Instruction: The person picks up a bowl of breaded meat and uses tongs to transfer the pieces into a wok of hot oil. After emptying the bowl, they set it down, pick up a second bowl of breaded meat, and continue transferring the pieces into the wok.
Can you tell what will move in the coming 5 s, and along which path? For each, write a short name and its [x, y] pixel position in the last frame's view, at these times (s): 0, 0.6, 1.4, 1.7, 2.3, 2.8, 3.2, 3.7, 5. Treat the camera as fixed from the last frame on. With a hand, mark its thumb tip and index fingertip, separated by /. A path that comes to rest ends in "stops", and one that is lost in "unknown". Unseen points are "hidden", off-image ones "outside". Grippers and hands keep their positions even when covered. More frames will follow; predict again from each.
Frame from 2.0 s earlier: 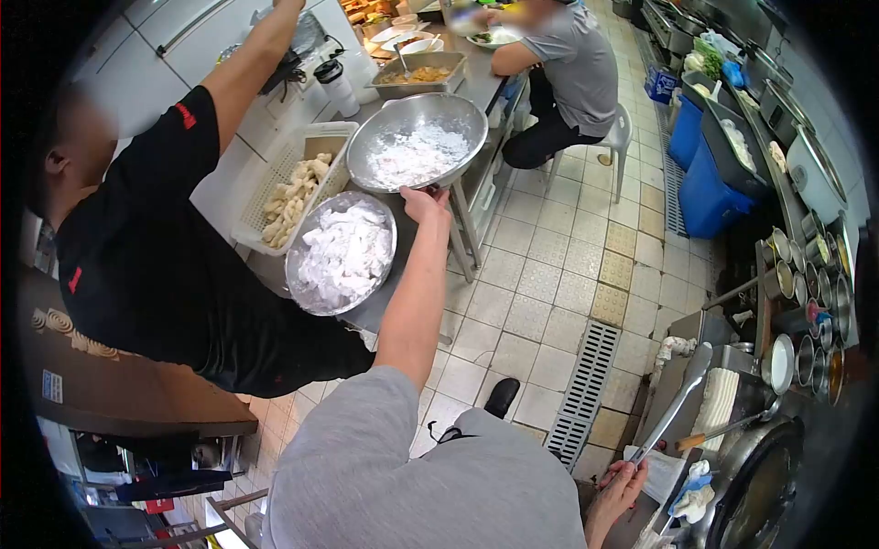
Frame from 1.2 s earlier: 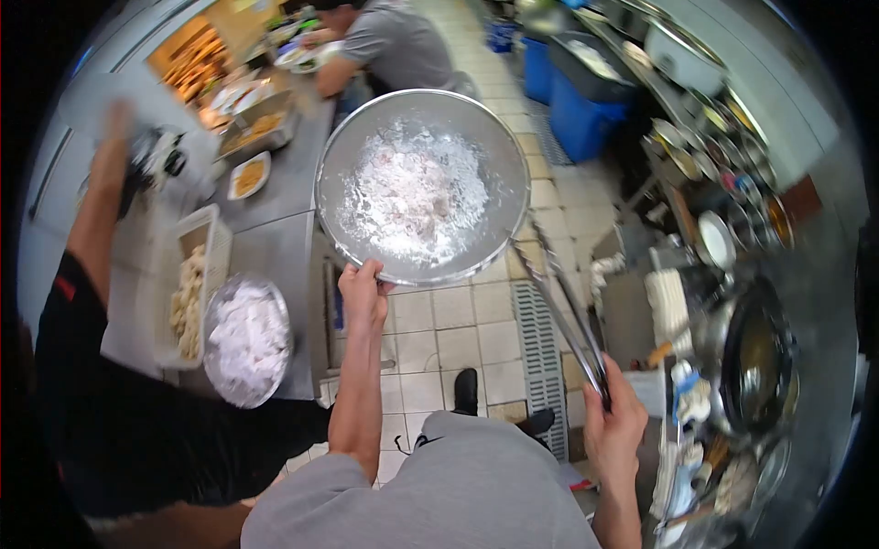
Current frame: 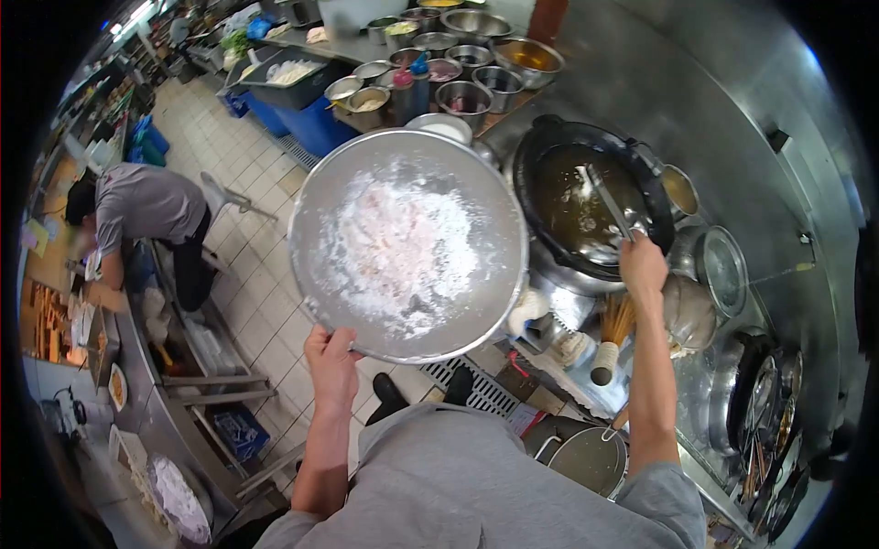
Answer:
large steel bowl dusted with flour: [408, 244] [374, 247] [406, 232] [407, 229] [409, 235] stops
metal tongs: [608, 203] [461, 260] [476, 256] [493, 261] [555, 243] [462, 300] [569, 257] [604, 188] [629, 234]
breaded meat piece: hidden hidden hidden hidden hidden [391, 258] [487, 197] [558, 185] hidden
left hand: [350, 328]/[350, 314] [351, 325]/[354, 319] [368, 318]/[370, 316] [365, 312]/[366, 311] [361, 311]/[364, 306] [357, 309]/[359, 306] stops
right hand: [627, 240]/[635, 236] [521, 305]/[522, 283] [514, 294]/[521, 276] [534, 308]/[543, 289] [590, 293]/[598, 276] [513, 347]/[519, 324] [615, 327]/[625, 303] [625, 229]/[633, 223] [652, 267]/[661, 262]

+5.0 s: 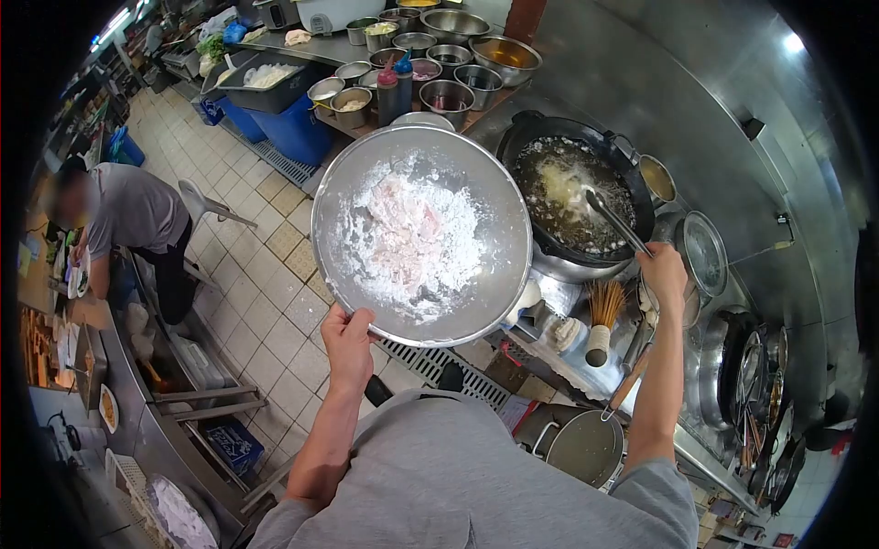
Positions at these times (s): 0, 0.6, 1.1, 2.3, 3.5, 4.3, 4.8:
metal tongs: [618, 224] [471, 258] [544, 225] [516, 238] [563, 229] [620, 196] [471, 251]
breaded meat piece: hidden [399, 220] [471, 174] hidden hidden hidden hidden
breaded meat piece: hidden hidden hidden [440, 200] [469, 223] [599, 189] hidden
left hand: [368, 309]/[372, 299] [370, 317]/[373, 303] [370, 309]/[373, 297] [367, 311]/[366, 297] [373, 308]/[375, 299] [374, 308]/[376, 301] [382, 317]/[385, 317]
right hand: [641, 253]/[649, 247] [517, 303]/[522, 278] [590, 278]/[596, 259] [565, 285]/[570, 263] [597, 258]/[602, 242] [636, 233]/[643, 228] [510, 295]/[519, 283]

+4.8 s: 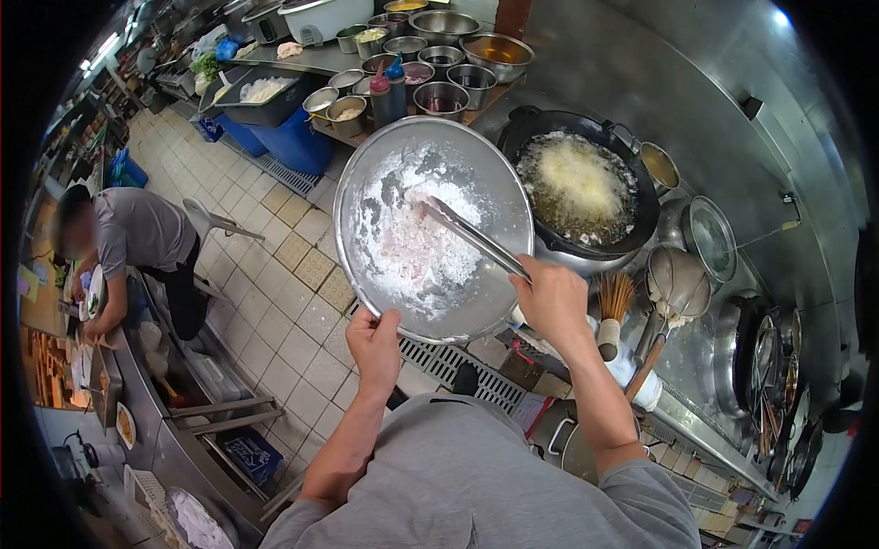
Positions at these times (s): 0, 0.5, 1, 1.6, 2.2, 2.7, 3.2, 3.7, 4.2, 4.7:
metal tongs: [477, 239] [522, 230] [585, 200] [473, 257] [617, 227] [550, 253] [542, 235] [598, 208] [479, 293] [618, 238]
breaded meat piece: [418, 206] [448, 188] [546, 148] hidden hidden hidden hidden hidden hidden hidden
breaded meat piece: hidden hidden [419, 213] [417, 219] [569, 180] hidden hidden hidden hidden hidden
breaded meat piece: hidden hidden hidden hidden hidden hidden [467, 196] [567, 198] hidden hidden
breaded meat piece: hidden hidden hidden hidden hidden hidden hidden hidden [414, 261] [554, 177]
left hand: [393, 310]/[396, 309] [385, 299]/[385, 292] [384, 296]/[386, 286] [386, 303]/[389, 295] [385, 299]/[387, 292] [386, 310]/[390, 303] [387, 309]/[390, 305] [388, 304]/[389, 298] [391, 304]/[392, 301] [388, 298]/[389, 293]
right hand: [517, 280]/[526, 268] [562, 275]/[569, 257] [611, 241]/[617, 232] [520, 299]/[526, 277] [643, 272]/[648, 261] [579, 288]/[585, 274] [578, 281]/[584, 265] [619, 247]/[626, 239] [532, 328]/[534, 308] [650, 289]/[656, 274]

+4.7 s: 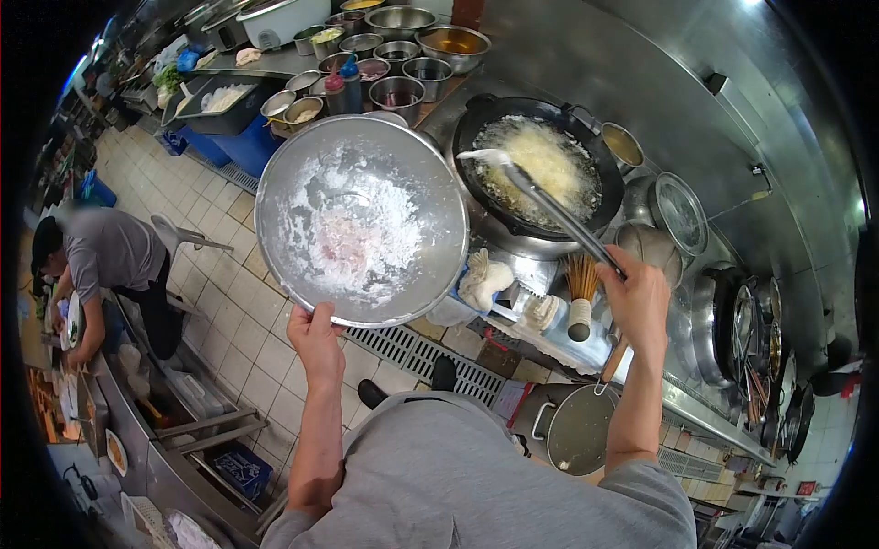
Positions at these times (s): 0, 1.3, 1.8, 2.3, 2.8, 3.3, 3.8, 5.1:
metal tongs: [562, 217] [458, 270] [464, 252] [528, 151] [425, 272] [443, 274] [599, 165] [530, 186]
breaded meat piece: hidden hidden [384, 217] [488, 137] hidden hidden hidden hidden
breaded meat piece: hidden hidden hidden hidden hidden [363, 250] [574, 148] hidden
right hand: [603, 269]/[609, 252] [513, 305]/[516, 284] [512, 292]/[517, 267] [542, 183]/[549, 179] [476, 305]/[481, 283] [496, 314]/[500, 294] [616, 192]/[622, 191] [575, 232]/[582, 222]

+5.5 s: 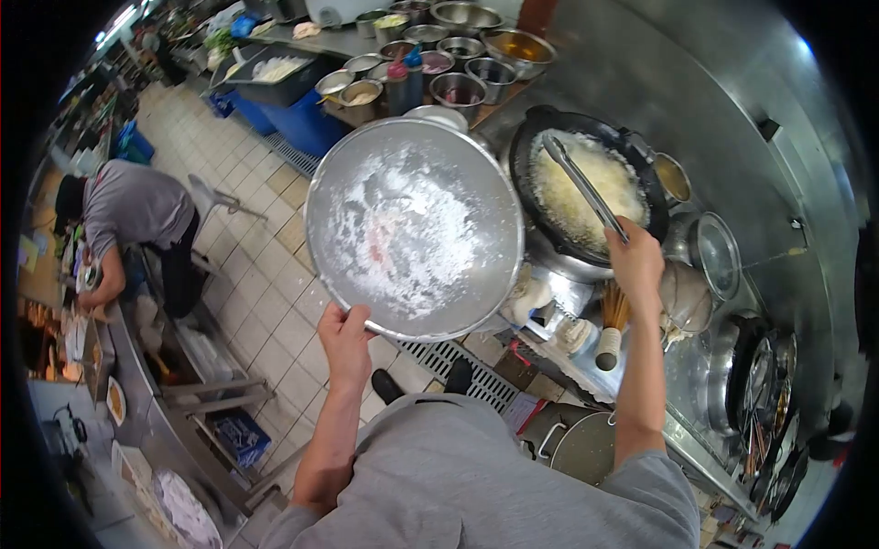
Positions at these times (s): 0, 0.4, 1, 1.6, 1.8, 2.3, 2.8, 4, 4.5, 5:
large steel bowl dusted with flour: [415, 229] [416, 239] [416, 240] [416, 240] [418, 241] [418, 234] [435, 217] [300, 353] [301, 351] [331, 513]
metal tongs: [586, 188] [474, 260] [446, 248] [428, 265] [426, 268] [439, 284] [563, 253] [423, 273] [373, 212] [317, 297]
breaded meat piece: [379, 244] [379, 244] [379, 244] [379, 244] [379, 244] [383, 240] [497, 186] hidden hidden hidden
left hand: [364, 303]/[366, 296] [365, 317]/[367, 313] [367, 320]/[369, 315] [372, 321]/[377, 317] [372, 322]/[377, 318] [373, 316]/[375, 314] [371, 287]/[373, 281] [343, 428]/[335, 423] [374, 393]/[368, 394] [416, 499]/[410, 510]
right hand: [611, 231]/[618, 220] [519, 306]/[528, 284] [490, 292]/[498, 270] [474, 311]/[484, 286] [471, 314]/[483, 289] [479, 323]/[487, 309] [588, 304]/[596, 289] [481, 287]/[471, 271] [422, 224]/[414, 218] [363, 276]/[350, 271]

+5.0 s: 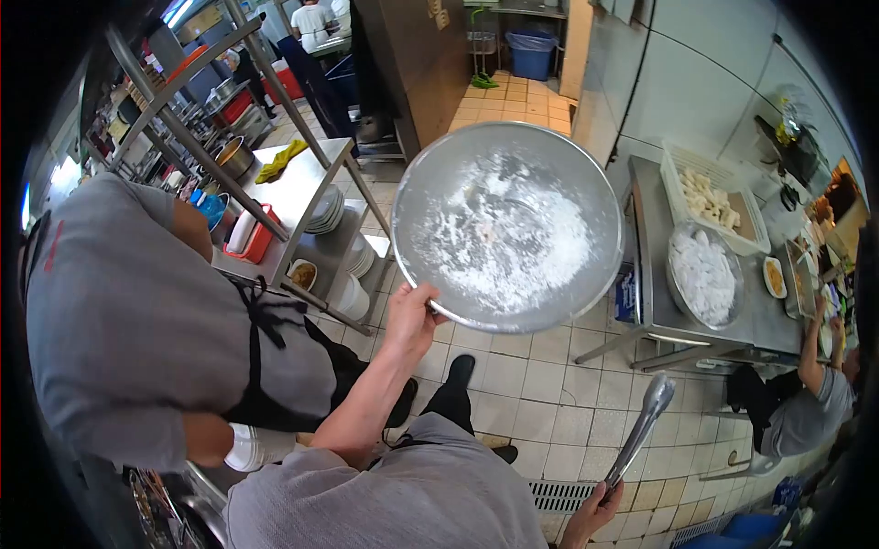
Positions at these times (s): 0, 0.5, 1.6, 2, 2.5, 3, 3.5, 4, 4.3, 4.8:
large steel bowl dusted with flour: [507, 226] [389, 84] [303, 118] [298, 128] [289, 134] [289, 134] hidden hidden hidden hidden
steel bowl heaped with breaded meat: [705, 276] [705, 276] [705, 276] [705, 276] [705, 276] [705, 276] [619, 177] [613, 172] [611, 165] [622, 213]
metal tongs: [637, 434] [555, 261] [548, 222] [566, 255] [557, 234] [527, 183] [535, 321] [522, 356] [508, 384] [474, 452]
left hand: [435, 289]/[437, 274] [377, 117]/[378, 117] [317, 125]/[327, 129] [313, 132]/[319, 134] [311, 130]/[320, 128] [492, 135]/[496, 146] [578, 146]/[580, 147] [574, 145]/[577, 143] [574, 135]/[582, 139] [595, 158]/[596, 164]
right hand: [603, 487]/[619, 480] [538, 305]/[556, 307] [531, 244]/[539, 256] [545, 284]/[552, 294] [538, 256]/[551, 261] [483, 189]/[500, 202] [476, 298]/[484, 321] [470, 306]/[471, 329] [467, 324]/[464, 351] [447, 378]/[438, 407]

